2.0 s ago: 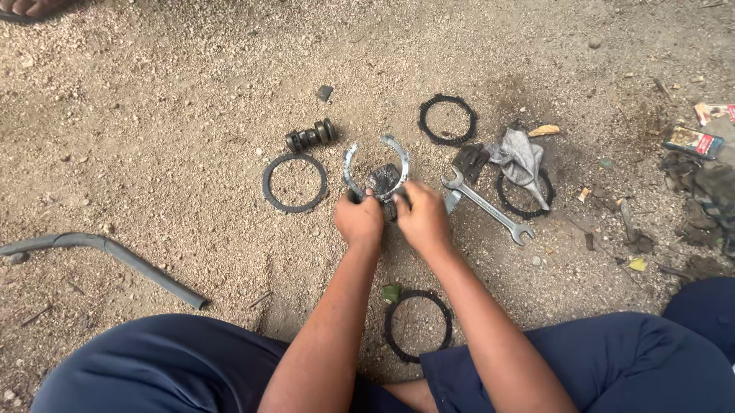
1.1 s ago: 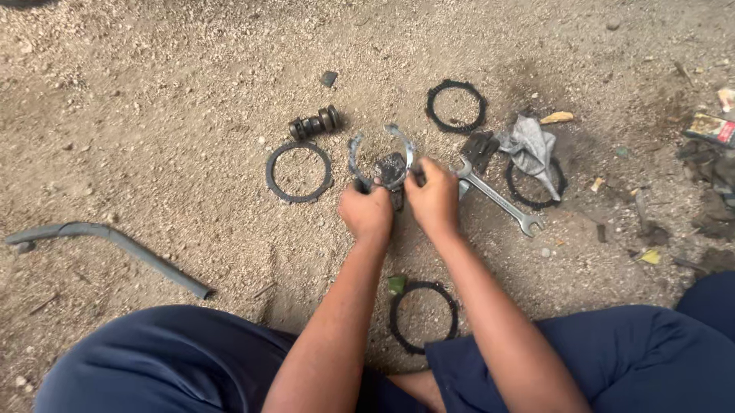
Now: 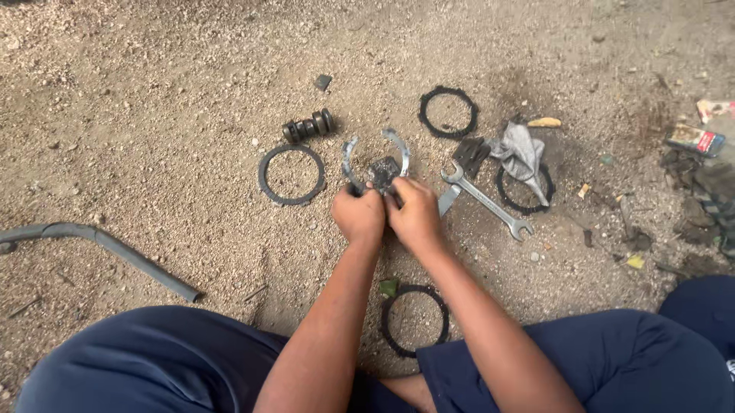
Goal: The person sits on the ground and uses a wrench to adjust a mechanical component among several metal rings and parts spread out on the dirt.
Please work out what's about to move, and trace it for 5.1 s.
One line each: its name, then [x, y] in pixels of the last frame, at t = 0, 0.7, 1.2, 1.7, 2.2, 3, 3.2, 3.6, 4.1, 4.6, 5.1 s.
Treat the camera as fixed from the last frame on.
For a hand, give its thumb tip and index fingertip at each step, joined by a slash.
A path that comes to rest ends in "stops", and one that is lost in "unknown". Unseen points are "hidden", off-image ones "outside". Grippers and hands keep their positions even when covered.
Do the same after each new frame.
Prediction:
small dark piece of sandpaper: [395, 196] [407, 188] [406, 187] [413, 182] [414, 176] [407, 177] stops
left hand: [367, 185]/[361, 185] [367, 184]/[359, 185] [369, 182]/[363, 183] [369, 180]/[363, 186] [383, 182]/[362, 182] [370, 174]/[359, 179] stops
right hand: [391, 189]/[398, 187] [401, 184]/[406, 179] [399, 185]/[406, 180] [400, 179]/[408, 175] [404, 179]/[407, 175] [394, 181]/[398, 178] [393, 180]/[400, 180] [395, 176]/[403, 178] [392, 180]/[399, 182] stops

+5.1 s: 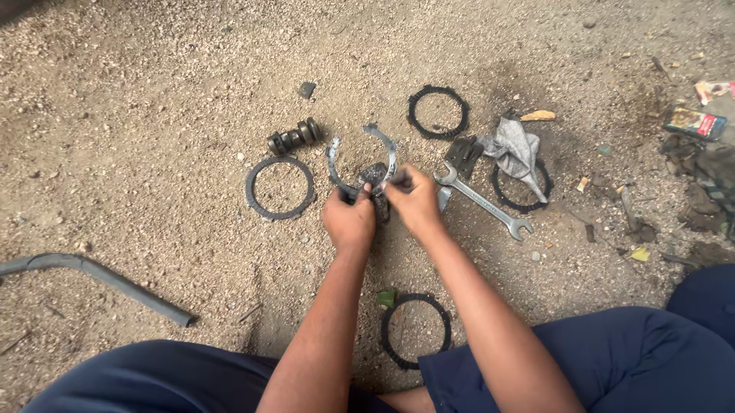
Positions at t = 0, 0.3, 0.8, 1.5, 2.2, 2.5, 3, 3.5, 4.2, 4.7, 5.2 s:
small dark piece of sandpaper: [401, 181] [392, 191] [411, 179] [420, 179] [394, 187] [391, 196] [411, 183] [394, 184] [399, 181] [403, 177] [398, 183]
right hand: [383, 188]/[389, 186] [377, 197]/[382, 195] [393, 184]/[402, 184] [404, 183]/[410, 180] [383, 188]/[389, 185] [381, 196]/[385, 193] [395, 186]/[401, 176] [393, 189]/[396, 177] [398, 200]/[388, 187] stops

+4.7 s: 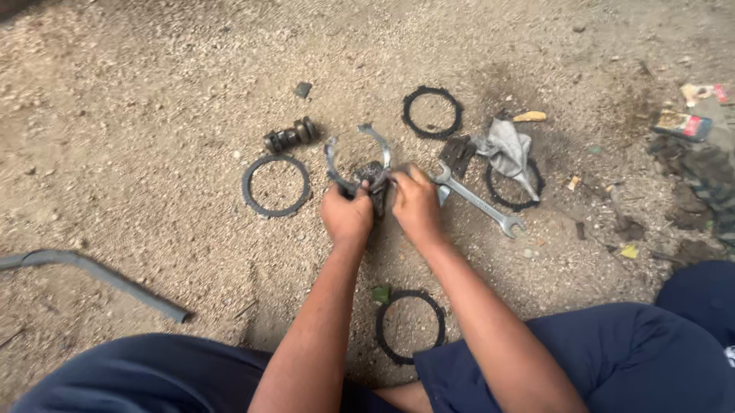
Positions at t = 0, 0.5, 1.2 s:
small dark piece of sandpaper: [399, 172] [394, 177] [384, 189]

